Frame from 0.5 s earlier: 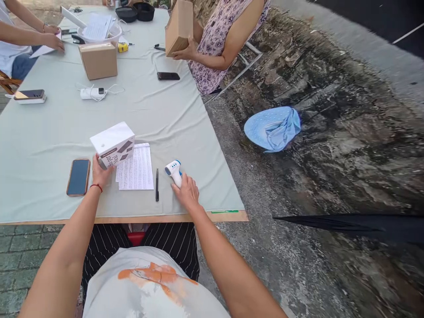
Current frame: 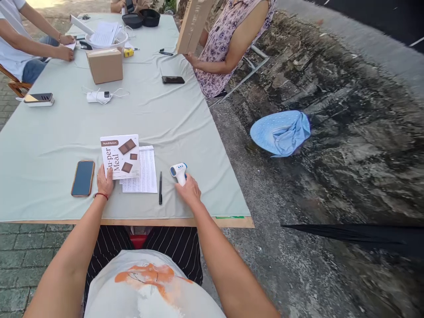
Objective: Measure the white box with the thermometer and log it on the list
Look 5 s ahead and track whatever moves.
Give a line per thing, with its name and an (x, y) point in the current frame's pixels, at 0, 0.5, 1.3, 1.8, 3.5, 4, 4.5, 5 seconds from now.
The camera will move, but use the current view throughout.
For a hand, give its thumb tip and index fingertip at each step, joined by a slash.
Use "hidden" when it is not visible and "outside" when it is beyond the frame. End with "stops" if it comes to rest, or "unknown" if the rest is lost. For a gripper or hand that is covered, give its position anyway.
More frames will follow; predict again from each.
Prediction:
white and blue infrared thermometer: (180, 174) (137, 182) (134, 179) (150, 180) (181, 179) stops
black pen: (160, 188) (160, 188) (160, 188) (160, 188) (178, 199) (176, 199) (173, 196) (173, 197)
left hand: (110, 169)/(109, 164) (117, 174)/(113, 167) (119, 175)/(114, 166) (119, 174)/(112, 166) (135, 188)/(111, 165) stops
right hand: (176, 184)/(182, 175) (139, 191)/(139, 195) (134, 186)/(136, 193) (149, 185)/(148, 191) (170, 188)/(166, 184) (162, 192)/(162, 191) (159, 192)/(159, 194) (159, 192)/(159, 194)

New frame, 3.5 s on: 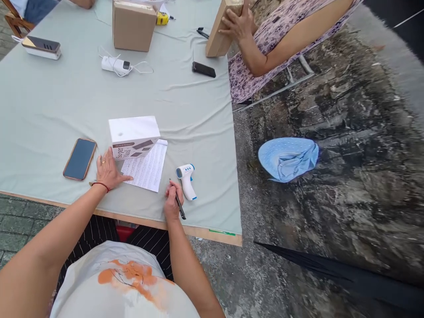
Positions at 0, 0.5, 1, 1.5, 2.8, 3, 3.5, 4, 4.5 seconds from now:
right hand: (171, 188)/(167, 182) (162, 189)/(160, 189) (159, 189)/(156, 190) (159, 189)/(157, 191) (160, 189)/(158, 191) (160, 189)/(158, 191) (160, 190)/(158, 192) (161, 189)/(159, 191) (168, 187)/(167, 184)

